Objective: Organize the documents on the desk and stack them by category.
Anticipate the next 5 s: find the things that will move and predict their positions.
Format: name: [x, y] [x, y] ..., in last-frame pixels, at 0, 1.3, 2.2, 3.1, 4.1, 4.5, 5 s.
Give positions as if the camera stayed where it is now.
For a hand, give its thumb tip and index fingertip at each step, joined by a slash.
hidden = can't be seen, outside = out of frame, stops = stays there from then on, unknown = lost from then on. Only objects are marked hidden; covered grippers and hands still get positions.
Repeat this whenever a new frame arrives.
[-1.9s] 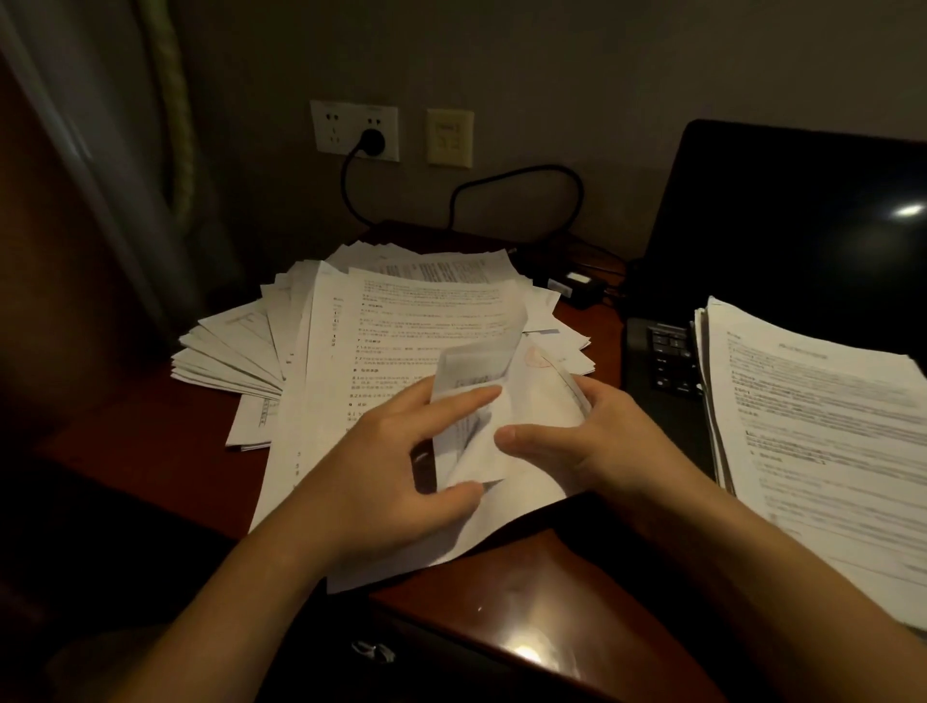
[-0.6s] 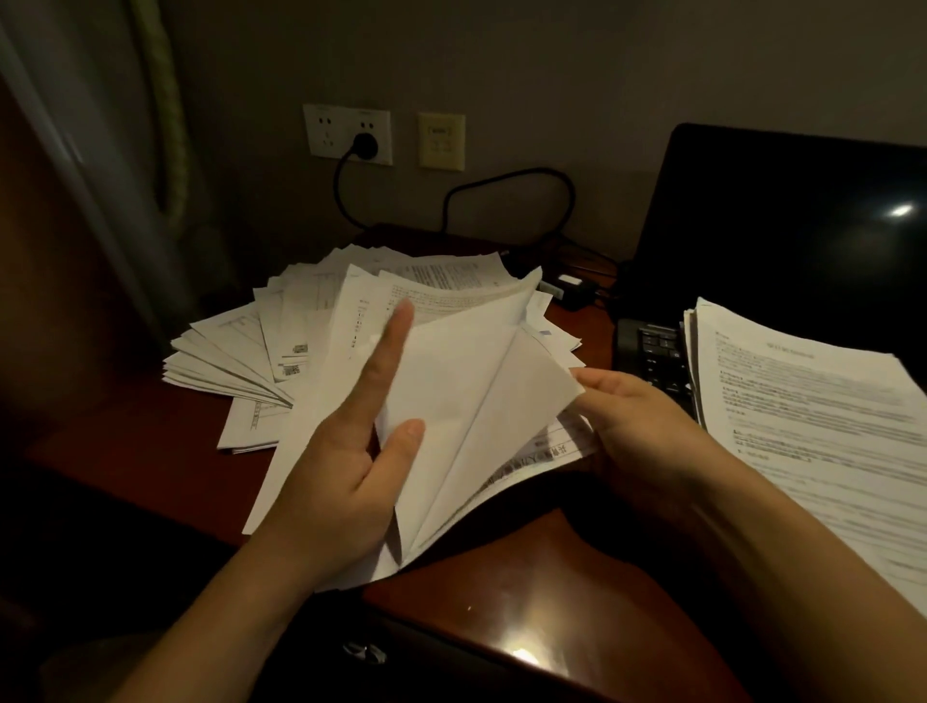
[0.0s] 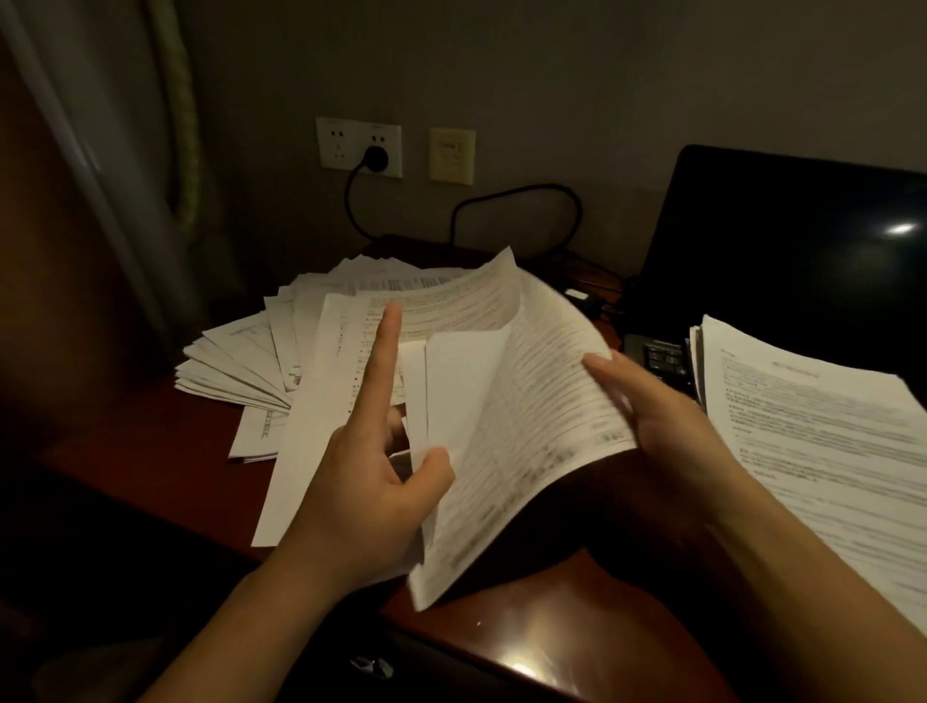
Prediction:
paper bundle with red-stamped table sheet: [478, 413] [451, 399] [496, 400] [492, 348] [472, 432] [518, 257] [548, 282]
left hand: [447, 449]/[400, 307] [500, 516]/[387, 330] [399, 403]/[423, 416] [432, 379]/[428, 341] [399, 363]/[354, 296] [391, 269]/[377, 221] [430, 320]/[436, 292]
right hand: [578, 357]/[550, 355] [531, 410]/[513, 413] [643, 318]/[574, 370] [611, 340]/[566, 366] [555, 443]/[544, 427] [602, 370]/[596, 349] [590, 384]/[613, 338]

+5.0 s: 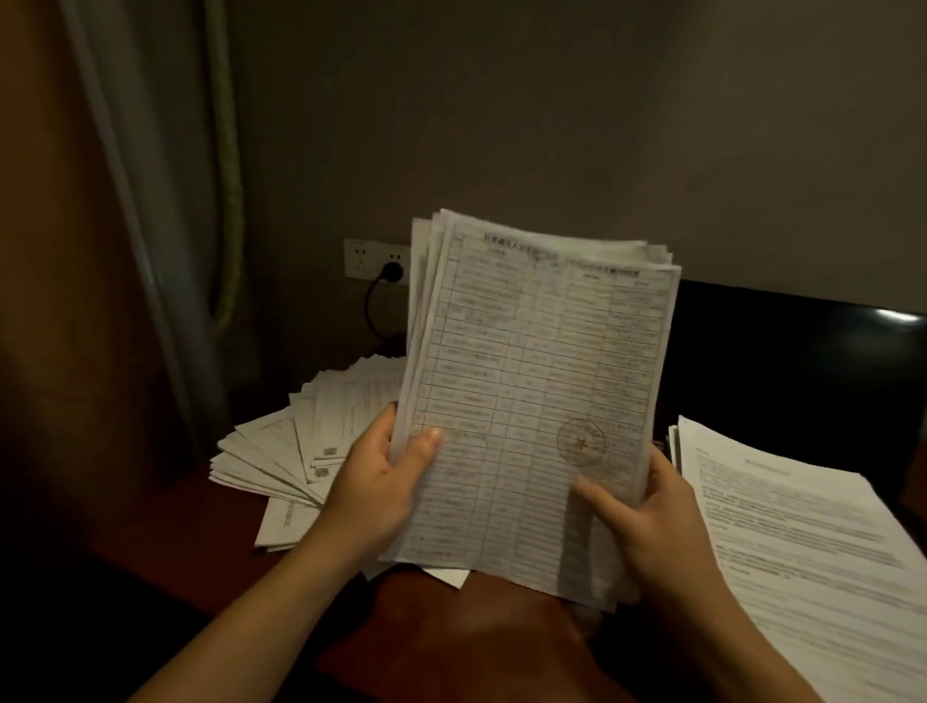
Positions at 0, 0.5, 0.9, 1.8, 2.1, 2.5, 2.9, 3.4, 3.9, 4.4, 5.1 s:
paper bundle with red-stamped table sheet: [529, 406] [554, 382] [558, 431] [852, 585] [846, 594] [728, 504] stops
printed contract bundle: [350, 406] [350, 406] [350, 406] [350, 406] [350, 406] [350, 406] [393, 395] [437, 418] [441, 442] [456, 462] [454, 464]
fanned pile of loose documents: [282, 457] [282, 457] [282, 457] [282, 457] [282, 457] [282, 457] [282, 457] [386, 500] [355, 514] [295, 484] [316, 478]
left hand: [438, 428]/[443, 404] [462, 451]/[444, 414] [481, 460]/[473, 379] [729, 539]/[739, 473] [736, 553]/[734, 538] [722, 535]/[696, 476] [517, 465]/[504, 425] [427, 414]/[421, 423] [399, 438]/[402, 412] [447, 474]/[429, 438] [434, 496]/[446, 426]
right hand: [573, 483]/[589, 444] [589, 466]/[601, 438] [607, 470]/[619, 436] outside outside/[916, 590] [851, 565]/[838, 539] [616, 493]/[606, 476] [469, 450]/[467, 463] [478, 429]/[478, 445] [521, 526]/[518, 490] [516, 538]/[528, 450]

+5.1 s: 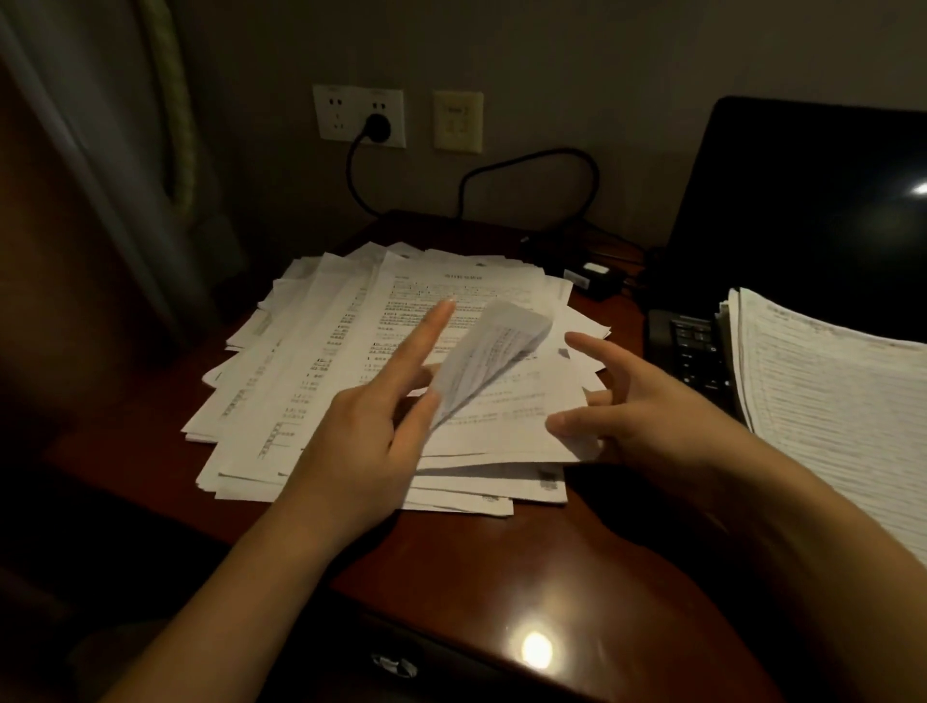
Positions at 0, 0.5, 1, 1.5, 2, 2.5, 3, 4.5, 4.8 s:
printed contract bundle: [463, 355] [475, 361] [469, 358] [479, 358] [477, 352] [473, 350] [517, 366] [569, 219] [584, 172]
left hand: [447, 390]/[459, 301] [454, 396]/[455, 308] [448, 387]/[457, 322] [471, 420]/[474, 357] [488, 444]/[484, 353] [448, 398]/[462, 320] [501, 456]/[491, 333] [453, 242]/[420, 180] [448, 261]/[444, 222]
right hand: [546, 433]/[558, 333] [537, 414]/[563, 321] [539, 411]/[564, 318] [536, 385]/[575, 309] [532, 367]/[573, 300] [556, 357]/[589, 279] [556, 371]/[548, 341] [659, 290]/[688, 237] [656, 288]/[666, 249]

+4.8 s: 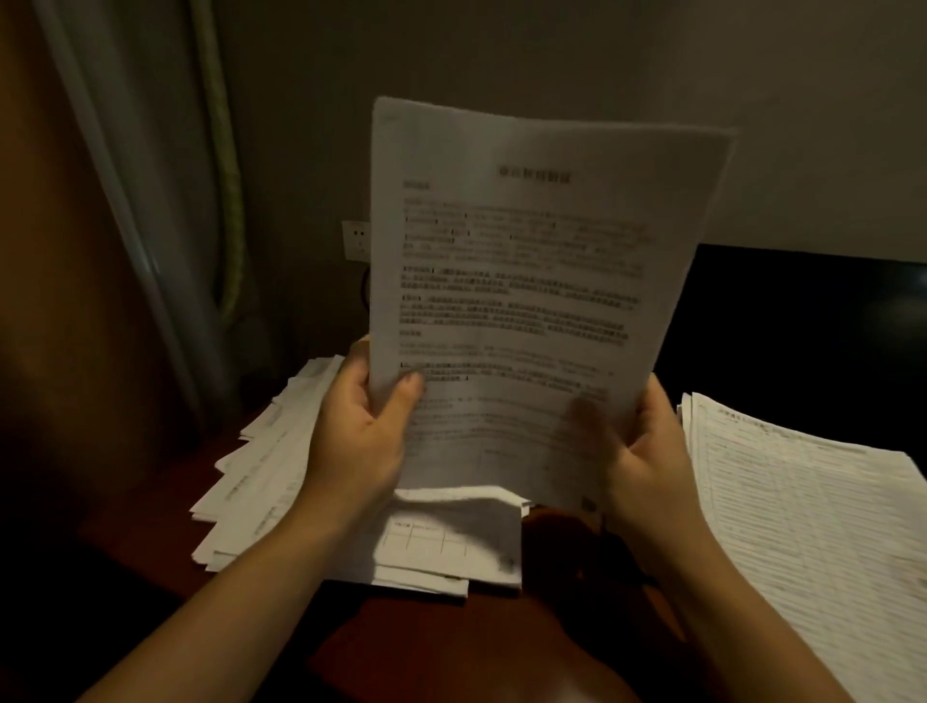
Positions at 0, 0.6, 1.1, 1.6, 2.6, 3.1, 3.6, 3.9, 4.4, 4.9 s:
printed contract bundle: [529, 304] [577, 361] [826, 514] [819, 567] [789, 513] stops
stapled contract bundle: [427, 536] [427, 536] [427, 536] [427, 536] [421, 466] [403, 459] [410, 460] [402, 460] [391, 461] [372, 454]
left hand: [414, 375]/[412, 344] [485, 407]/[466, 326] [721, 487]/[719, 415] [741, 540]/[732, 507] [487, 476]/[486, 433] [450, 489]/[441, 442] [468, 497]/[463, 451] [442, 523]/[457, 454] [443, 537]/[448, 456] [437, 516]/[439, 438]
right hand: [576, 398]/[582, 368] [673, 434]/[709, 354] outside outside [550, 501]/[548, 482] [500, 494]/[521, 447] [484, 506]/[499, 434] [478, 491]/[513, 429] [475, 480]/[523, 408] [501, 463]/[508, 399]

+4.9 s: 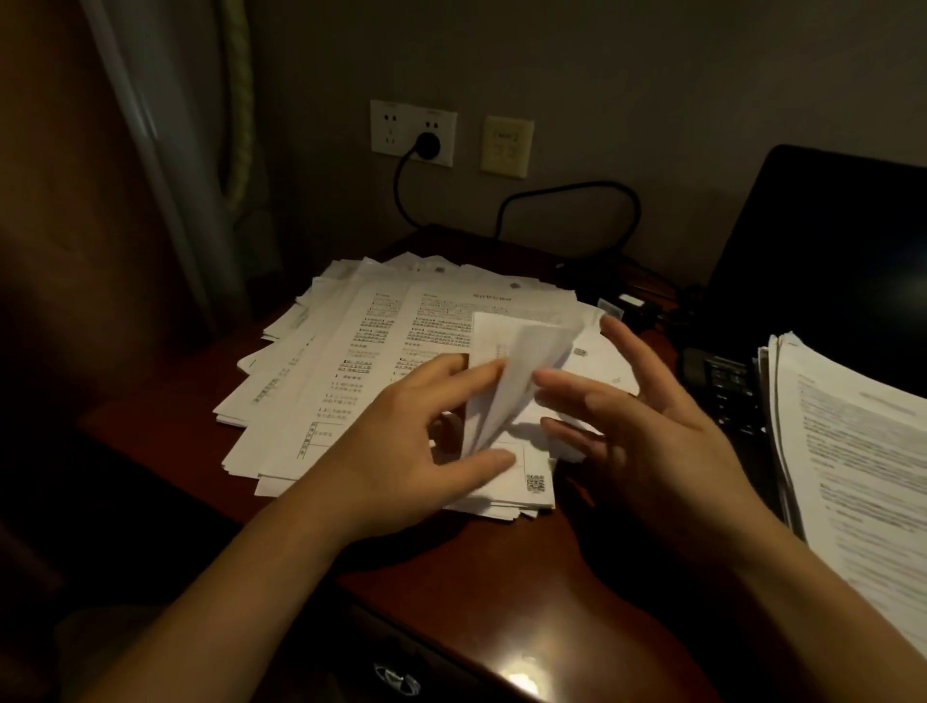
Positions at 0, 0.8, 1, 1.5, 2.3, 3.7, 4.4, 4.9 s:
stapled contract bundle: [463, 362] [444, 376] [450, 370] [457, 384] [458, 378] [448, 374] [560, 359] [563, 334]
left hand: [517, 444]/[533, 352] [458, 401]/[482, 347] [513, 421]/[512, 372] [479, 404]/[484, 313] [465, 413]/[520, 364] [460, 410]/[466, 332] [490, 377]/[477, 302] [467, 297]/[464, 290]
right hand: [585, 391]/[597, 318] [565, 454]/[601, 342] [565, 440]/[597, 344] [562, 428]/[595, 335] [571, 398]/[602, 317] [588, 367]/[599, 322] [603, 416]/[593, 365] [625, 379]/[632, 350]

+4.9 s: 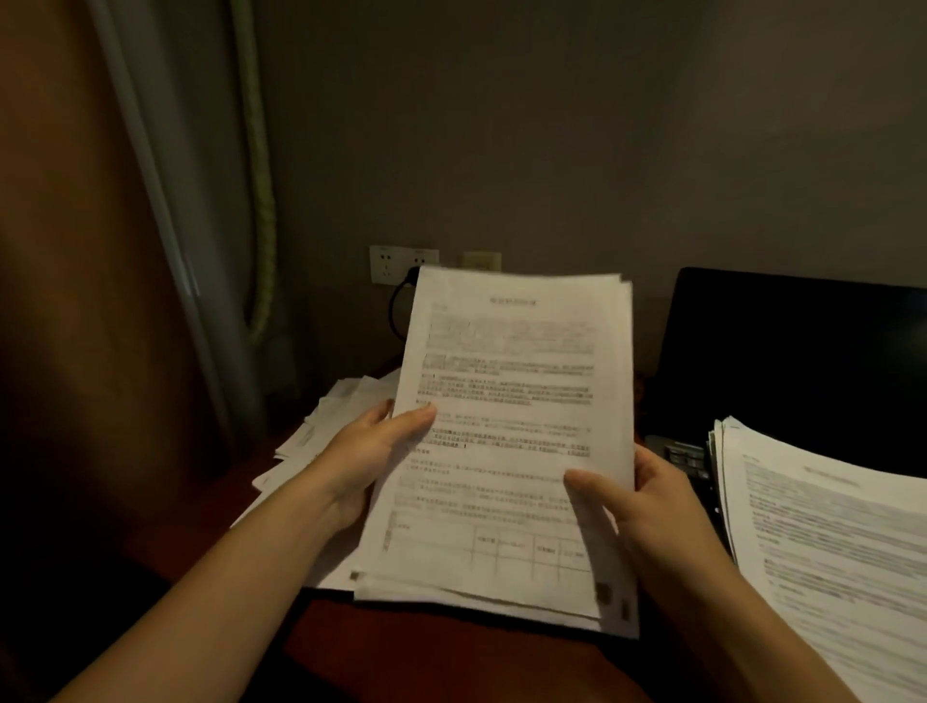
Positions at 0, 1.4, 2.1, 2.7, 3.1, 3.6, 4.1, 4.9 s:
stapled contract bundle: [507, 442] [543, 400] [541, 393] [537, 417] [744, 523] [897, 596] [879, 602] [845, 538]
fanned pile of loose documents: [319, 442] [319, 442] [319, 442] [319, 442] [319, 442] [319, 442] [319, 442] [386, 495]
left hand: [436, 415]/[437, 406] [448, 425]/[441, 397] [440, 395]/[407, 341] [444, 422]/[426, 351] [634, 478]/[619, 396] [785, 537]/[818, 481] [801, 559]/[777, 520] [400, 477]/[382, 441]
right hand: [567, 475]/[571, 449] [624, 428]/[644, 411] [602, 427]/[649, 404] [590, 458]/[596, 424] [852, 531]/[832, 490] outside outside [550, 483]/[553, 467]

